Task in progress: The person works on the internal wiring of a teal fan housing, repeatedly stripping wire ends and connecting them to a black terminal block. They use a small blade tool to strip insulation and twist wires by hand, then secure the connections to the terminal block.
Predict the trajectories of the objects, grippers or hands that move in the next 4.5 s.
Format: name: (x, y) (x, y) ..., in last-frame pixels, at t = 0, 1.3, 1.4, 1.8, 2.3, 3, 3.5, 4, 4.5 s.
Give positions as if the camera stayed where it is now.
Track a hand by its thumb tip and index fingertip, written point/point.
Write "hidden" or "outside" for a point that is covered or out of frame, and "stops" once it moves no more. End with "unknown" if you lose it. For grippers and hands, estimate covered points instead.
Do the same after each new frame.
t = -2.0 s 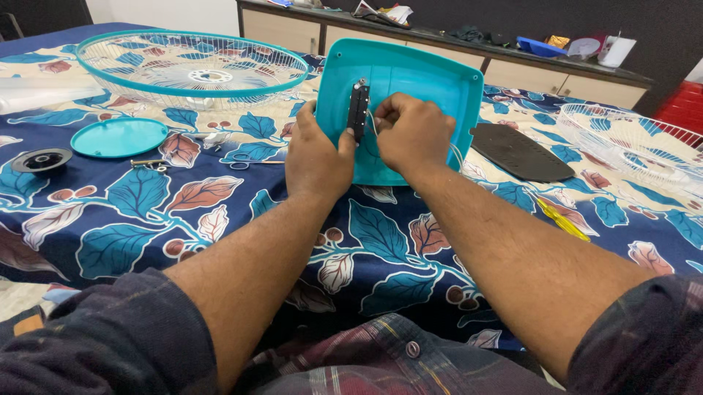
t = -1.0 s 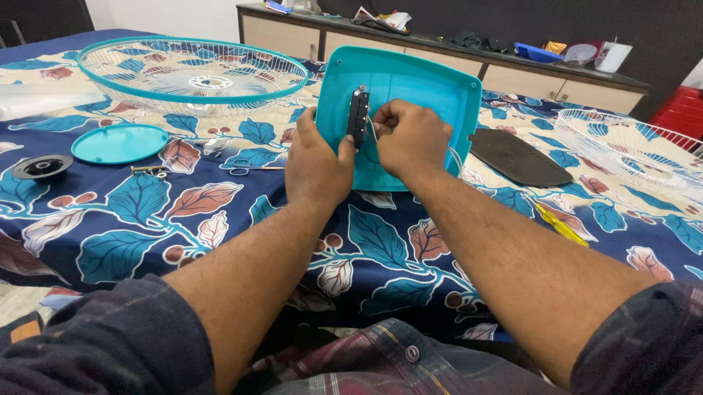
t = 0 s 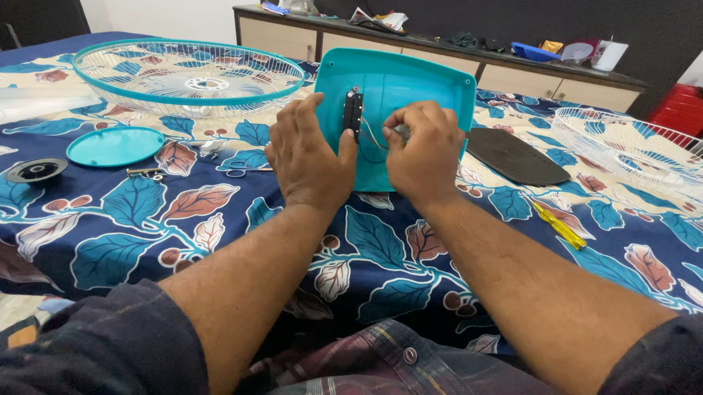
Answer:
left hand: (349, 138)/(315, 95) (359, 131)/(352, 159) (369, 130)/(359, 140) (371, 145)/(366, 147) (369, 143)/(359, 153) (377, 149)/(373, 149) (369, 143)/(359, 155) (378, 141)/(361, 149) (370, 148)/(366, 154)
right hand: (386, 132)/(389, 130) (377, 157)/(382, 156) (378, 155)/(385, 155) (375, 154)/(381, 153) (373, 158)/(378, 155) (374, 156)/(381, 155) (376, 158)/(379, 156) stops

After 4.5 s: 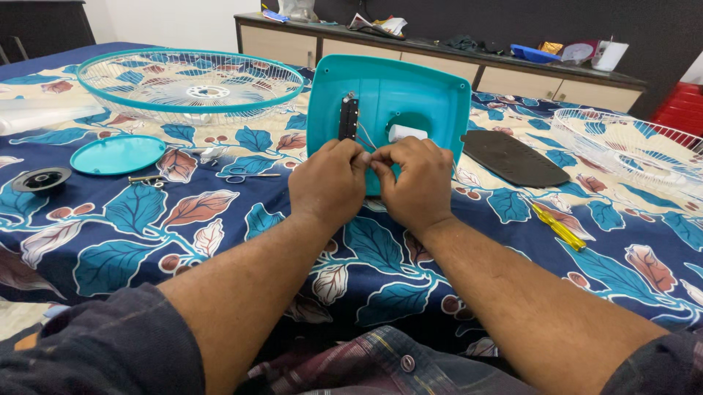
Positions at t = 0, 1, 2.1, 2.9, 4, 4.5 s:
left hand: (364, 153)/(360, 159) (365, 145)/(348, 151) (360, 142)/(347, 173) (363, 152)/(355, 166) (230, 166)/(242, 152) (230, 181)/(240, 171)

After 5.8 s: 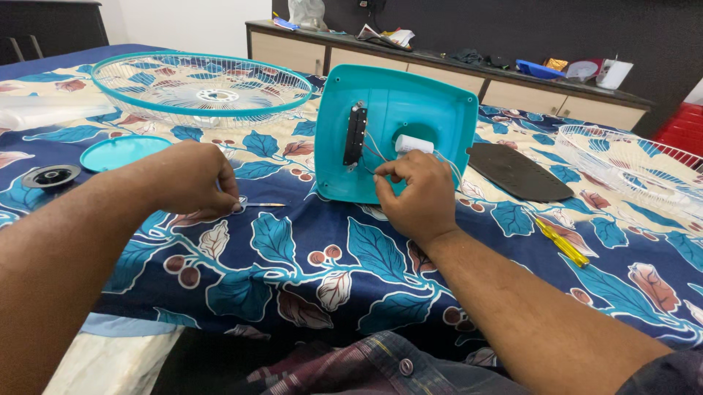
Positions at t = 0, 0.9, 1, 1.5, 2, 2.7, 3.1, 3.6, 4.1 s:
small metal scissors: (249, 204) (349, 168) (355, 168) (394, 187) (380, 171) (373, 175) (376, 177) (377, 177) (371, 176)
left hand: (236, 208)/(227, 204) (339, 184)/(337, 177) (349, 178)/(345, 171) (399, 200)/(388, 202) (387, 188)/(374, 186) (379, 203)/(348, 185) (380, 202)/(354, 190) (382, 205)/(361, 202) (374, 196)/(360, 202)
right hand: (379, 181)/(380, 179) (382, 172)/(385, 168) (383, 170)/(386, 166) (403, 155)/(410, 154) (406, 154)/(410, 155) (388, 166)/(389, 164) stops

